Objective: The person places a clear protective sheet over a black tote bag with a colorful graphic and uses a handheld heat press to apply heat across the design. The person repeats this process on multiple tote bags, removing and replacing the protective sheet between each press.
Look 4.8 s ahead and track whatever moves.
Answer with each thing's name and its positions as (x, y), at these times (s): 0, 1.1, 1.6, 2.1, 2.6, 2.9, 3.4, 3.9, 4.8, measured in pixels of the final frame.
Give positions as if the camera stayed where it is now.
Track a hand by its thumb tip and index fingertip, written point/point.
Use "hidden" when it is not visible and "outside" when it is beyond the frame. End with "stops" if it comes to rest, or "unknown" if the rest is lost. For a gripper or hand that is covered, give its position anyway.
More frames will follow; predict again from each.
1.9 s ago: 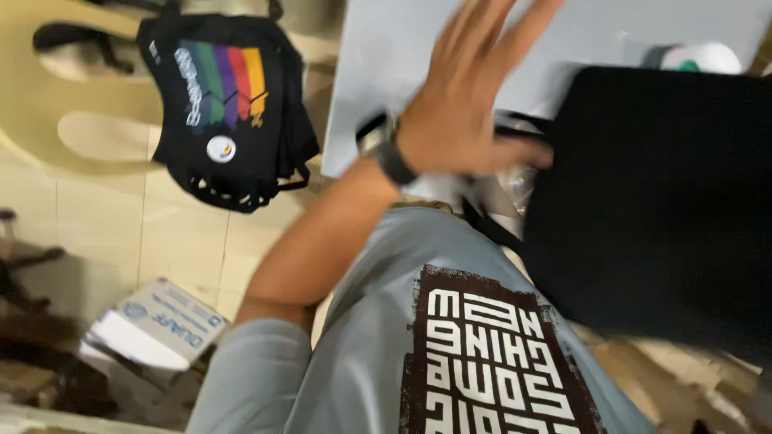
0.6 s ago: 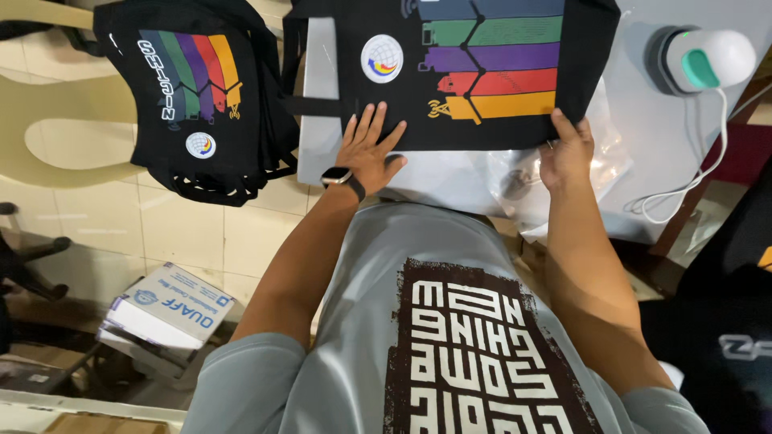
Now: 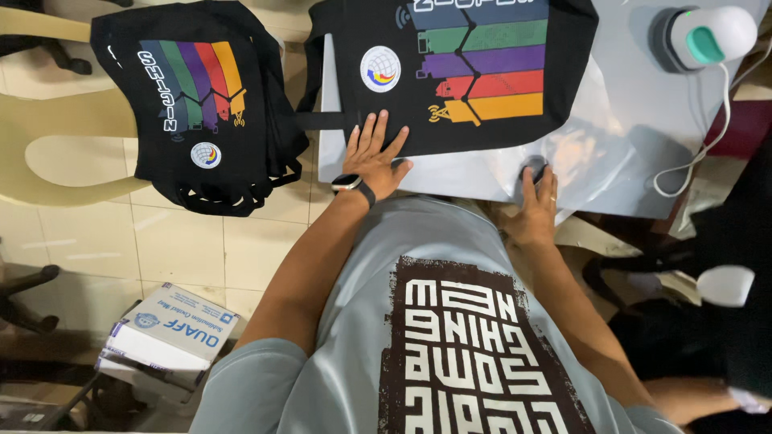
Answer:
clear protective sheet: (572, 154) (503, 78) (457, 85) (474, 74) (454, 83) (487, 74) stops
left hand: (410, 164)/(407, 126) (395, 82)/(420, 84) (403, 126)/(393, 109) (416, 110)/(403, 101) (402, 129)/(382, 108) (509, 58)/(511, 33) (604, 19)/(566, 14) outside outside
right hand: (494, 216)/(530, 167) (514, 173)/(514, 161) outside outside (566, 4)/outside (583, 74)/(576, 93) (575, 98)/(579, 80) (581, 134)/(570, 119) (563, 122)/(583, 114)

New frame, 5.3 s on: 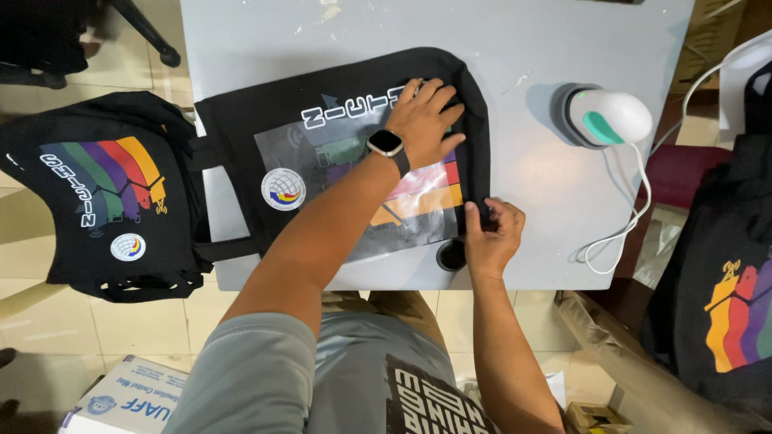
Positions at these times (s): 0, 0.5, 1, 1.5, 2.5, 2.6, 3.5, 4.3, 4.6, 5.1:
clear protective sheet: (356, 183) (354, 190) (375, 172) (361, 159) stops
white and teal handheld heat press: (609, 118) (609, 118) (627, 134) (470, 213) (425, 174) (437, 119) (435, 114) (405, 184) (425, 103) (410, 99)
left hand: (463, 137)/(461, 107) (403, 237)/(392, 209) (428, 239)/(418, 207) (414, 257)/(398, 223) (404, 265)/(390, 228) stops
right hand: (472, 206)/(486, 202) (607, 155)/(666, 139) (615, 138)/(662, 115) (462, 228)/(491, 185) (414, 184)/(441, 154) (427, 128)/(452, 96) (424, 122)/(451, 91) (398, 191)/(419, 167) (415, 107)/(438, 73) (398, 100)/(424, 70)

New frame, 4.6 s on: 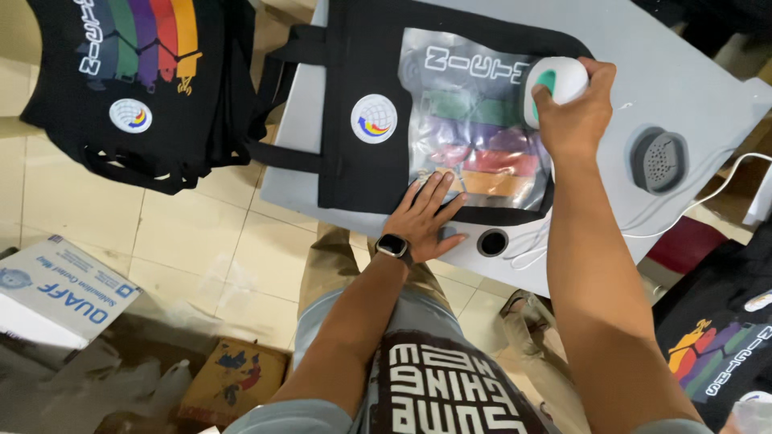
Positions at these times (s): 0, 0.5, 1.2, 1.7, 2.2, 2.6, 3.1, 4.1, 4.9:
white and teal handheld heat press: (555, 89) (549, 79) (489, 84) (443, 75) (430, 74) (425, 67) (458, 123) (475, 45) (475, 139)
left hand: (466, 236)/(467, 193) (464, 238)/(465, 191) (433, 235)/(432, 195) stops
right hand: (539, 89)/(583, 66) (535, 76)/(576, 57) (477, 85)/(508, 54) (431, 82)/(454, 51) (419, 83)/(440, 54) (414, 77)/(434, 43) (449, 129)/(474, 103) (460, 48)/(490, 21) (461, 145)/(493, 124)

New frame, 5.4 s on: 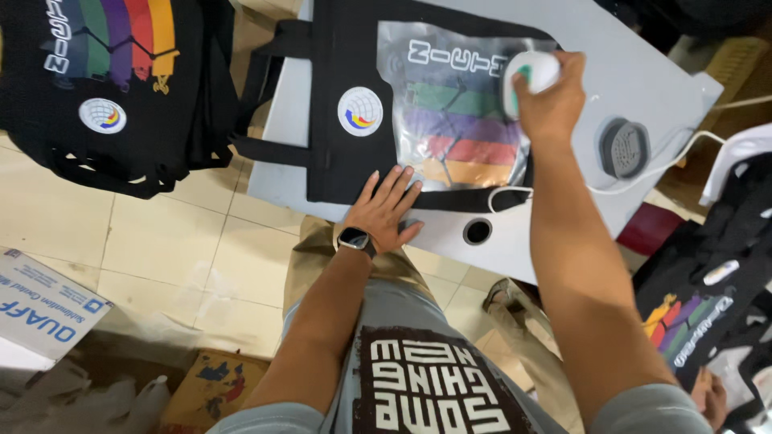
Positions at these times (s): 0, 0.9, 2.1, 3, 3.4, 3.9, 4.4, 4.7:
clear protective sheet: (461, 106) (461, 106) (461, 106) (461, 106) (461, 106) (438, 81) (420, 120) (420, 120)
white and teal handheld heat press: (531, 77) (520, 166) (508, 125) (434, 114) (426, 164) (417, 129) (469, 126) (442, 139)
left hand: (423, 221)/(421, 182) (419, 222)/(419, 191) (420, 223)/(421, 191) (412, 218)/(406, 197) (411, 216)/(408, 197) (403, 208)/(400, 180) (397, 210)/(398, 186) (402, 216)/(407, 176)
right hand: (520, 73)/(553, 60) (512, 163)/(547, 156) (496, 127)/(530, 112) (423, 116)/(448, 91) (414, 169)/(439, 146) (405, 138)/(426, 109) (457, 126)/(491, 106) (430, 139)/(458, 117)

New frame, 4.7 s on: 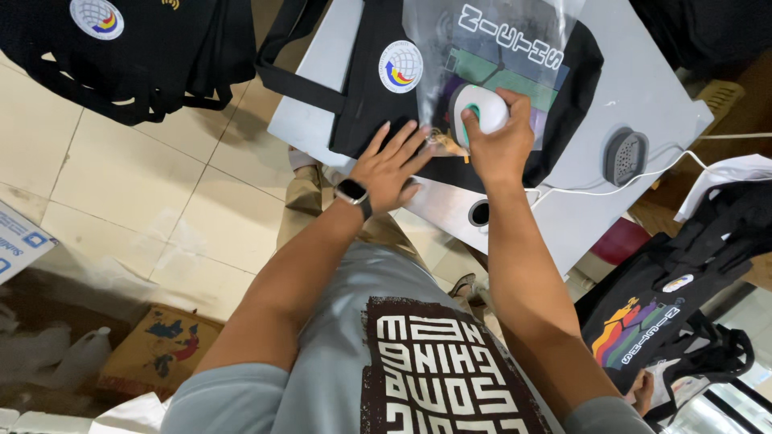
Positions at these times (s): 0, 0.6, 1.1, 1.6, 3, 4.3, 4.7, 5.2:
clear protective sheet: (487, 66) (487, 66) (487, 66) (504, 100) (428, 65) (428, 65) (428, 65) (415, 88)
white and teal handheld heat press: (480, 113) (474, 49) (535, 123) (560, 177) (396, 99) (434, 43) (501, 157) (657, 162)
left hand: (419, 186)/(435, 145) (417, 193)/(427, 158) (414, 191)/(424, 161) (421, 154)/(421, 149) (357, 97)/(339, 78) (357, 90)/(338, 74) (349, 108)/(339, 86) (338, 129)/(307, 109)
right hand: (469, 111)/(500, 94) (461, 48)/(493, 29) (529, 117)/(561, 108) (557, 169)/(590, 168) (383, 104)/(410, 88) (423, 46)/(454, 28) (491, 154)/(523, 144) (650, 159)/(679, 146)

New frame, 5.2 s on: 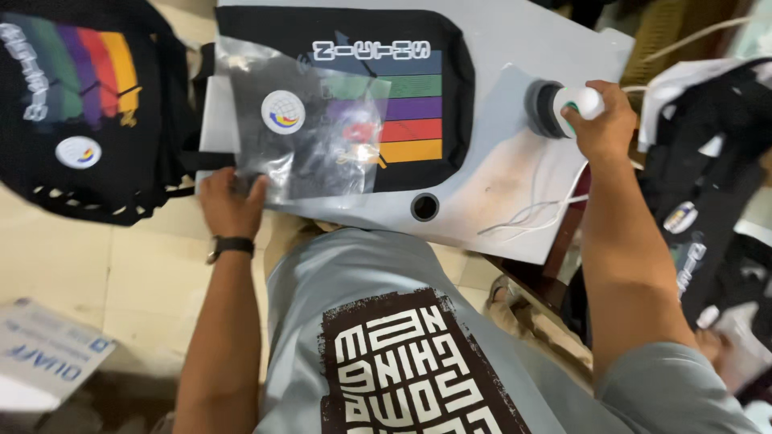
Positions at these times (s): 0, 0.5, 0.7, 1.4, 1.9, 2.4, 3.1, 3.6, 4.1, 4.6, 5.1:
clear protective sheet: (302, 127) (208, 220) (154, 261) (163, 295) (107, 275) (152, 175) (365, 129) (369, 120) (356, 124) stops
white and teal handheld heat press: (577, 108) (569, 113) (569, 113) (569, 113) (569, 113) (569, 113) (572, 112) (465, 128) (396, 95) (389, 107) (550, 109)
left hand: (264, 181)/(234, 174) (132, 271)/(113, 272) (100, 330)/(86, 346) (109, 357)/(102, 358) (41, 356)/(19, 361) (128, 256)/(98, 241) (309, 173)/(296, 165) (319, 171)/(313, 173) (320, 167)/(315, 178) (320, 168)/(317, 178) (320, 174)/(311, 167)
right hand: (568, 108)/(589, 85) (491, 123)/(530, 90) (383, 160)/(401, 119) (383, 129)/(408, 97) (405, 155)/(422, 125) (369, 159)/(367, 125) (563, 123)/(616, 87) (460, 143)/(482, 114) (391, 105)/(414, 82) (386, 115)/(407, 93) (545, 108)/(578, 89)

